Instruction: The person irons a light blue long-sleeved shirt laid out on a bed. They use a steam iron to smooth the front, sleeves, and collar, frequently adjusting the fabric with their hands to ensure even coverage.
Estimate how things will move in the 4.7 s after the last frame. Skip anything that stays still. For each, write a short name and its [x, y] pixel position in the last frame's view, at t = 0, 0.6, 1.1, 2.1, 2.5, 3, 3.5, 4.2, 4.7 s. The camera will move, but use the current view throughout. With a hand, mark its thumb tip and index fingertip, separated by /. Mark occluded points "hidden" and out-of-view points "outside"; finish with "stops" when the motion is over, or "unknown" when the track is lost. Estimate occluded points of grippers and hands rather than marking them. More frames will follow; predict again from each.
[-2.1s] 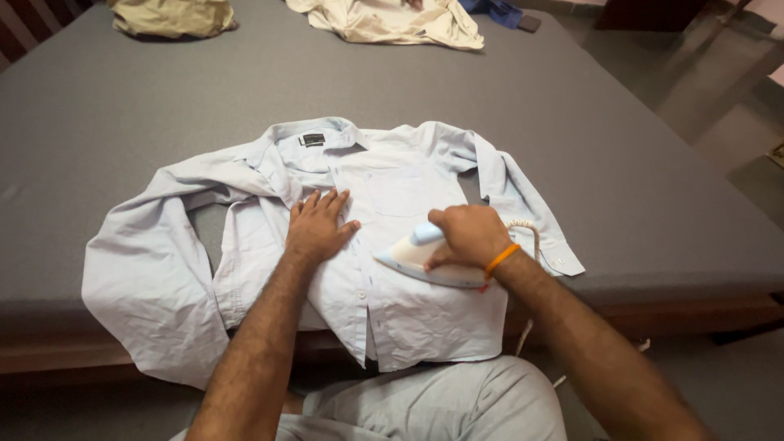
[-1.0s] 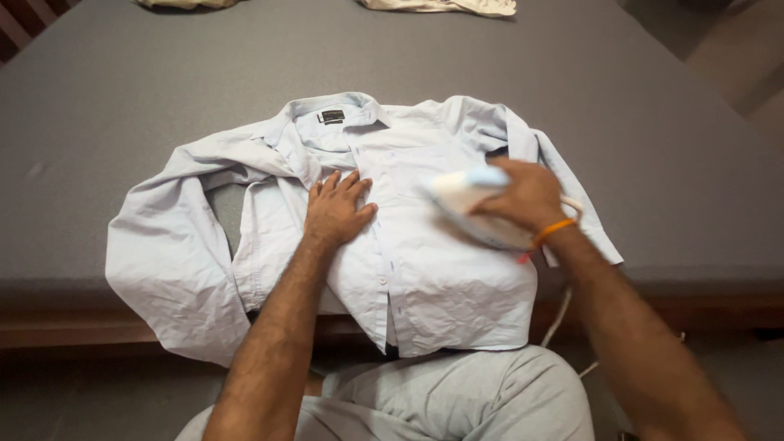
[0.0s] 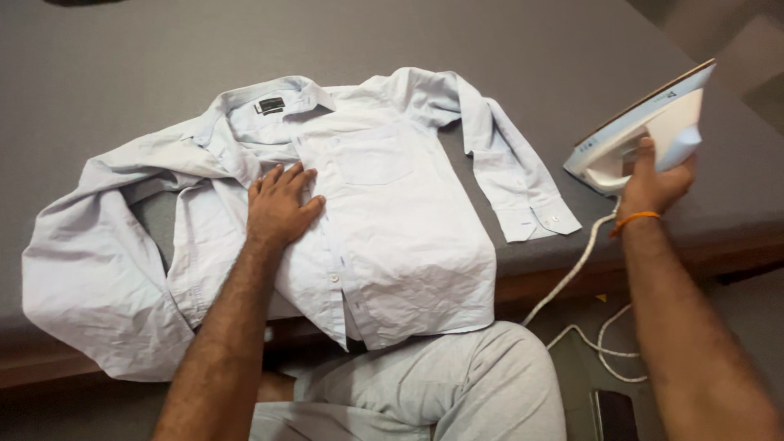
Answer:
white and blue steam iron: [642, 132] [638, 132] [624, 140] stops
light blue long-sleeved shirt: [315, 211] [315, 211] [315, 211] [317, 202] [315, 190] [314, 183] [314, 180] [320, 187] [322, 192]
left hand: [321, 202]/[311, 171] [321, 200]/[311, 169] [322, 200]/[313, 170] [326, 190]/[313, 155] [317, 162]/[302, 125] [314, 132]/[297, 96] [318, 137]/[305, 110] [337, 199]/[317, 158] [342, 209]/[325, 169]
right hand: [645, 141]/[671, 140] [627, 157]/[661, 145] [651, 162]/[719, 140] [377, 163]/[395, 133] [374, 131]/[397, 101] [368, 105]/[391, 75] [377, 165]/[386, 131] [384, 193]/[396, 151] [383, 195]/[397, 152]

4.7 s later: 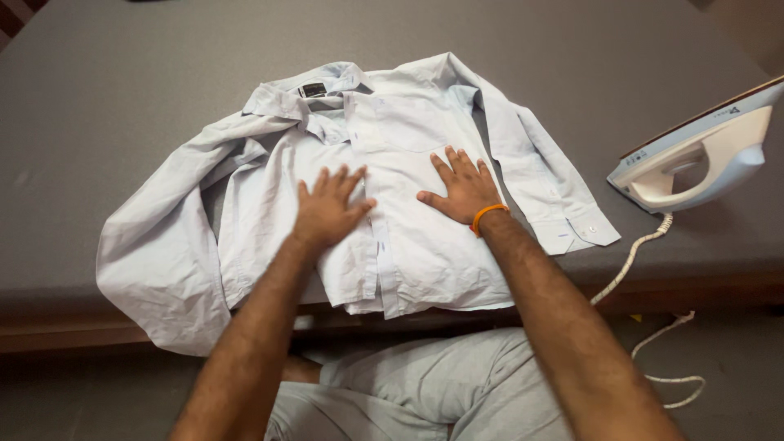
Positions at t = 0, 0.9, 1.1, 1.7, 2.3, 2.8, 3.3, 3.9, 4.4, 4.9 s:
white and blue steam iron: [696, 151] [696, 151] [696, 151] [696, 151] [657, 139] [420, 162] [430, 143] [429, 186] [426, 162] [437, 197]
left hand: [379, 209]/[364, 169] [390, 273]/[387, 264] [392, 212]/[382, 197] [390, 233]/[369, 183] [385, 229]/[362, 184] [388, 239]/[360, 191] [384, 228]/[361, 196] [377, 226]/[358, 196] [378, 233]/[363, 194] [371, 240]/[357, 190]
right hand: [419, 197]/[436, 155] [417, 195]/[435, 154] [417, 198]/[435, 154] [467, 172]/[505, 130] [654, 139]/[675, 138] [410, 164]/[430, 134] [419, 147]/[440, 116] [429, 197]/[445, 165] [418, 168]/[440, 138] [436, 209]/[452, 176]

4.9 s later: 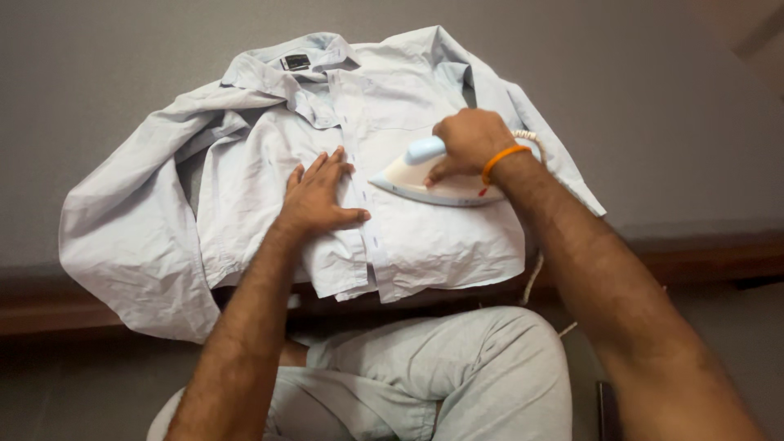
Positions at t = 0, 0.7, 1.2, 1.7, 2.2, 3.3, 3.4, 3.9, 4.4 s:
white and blue steam iron: [432, 173] [424, 150] [423, 129] [427, 175] [425, 140] [434, 175] [428, 163] [427, 132] [435, 197]
left hand: [363, 218]/[347, 167] [361, 205]/[349, 174] [364, 201]/[350, 171] [369, 199]/[350, 162] [366, 184]/[352, 160] [359, 180]/[352, 152] [357, 180]/[351, 152] [360, 179]/[353, 155] [360, 170]/[353, 152]
right hand: [431, 186]/[447, 152] [412, 155]/[441, 126] [409, 134]/[439, 107] [418, 183]/[439, 147] [410, 142]/[437, 117] [430, 185]/[449, 151] [421, 171]/[445, 139] [417, 139]/[442, 109] [430, 205]/[450, 172]

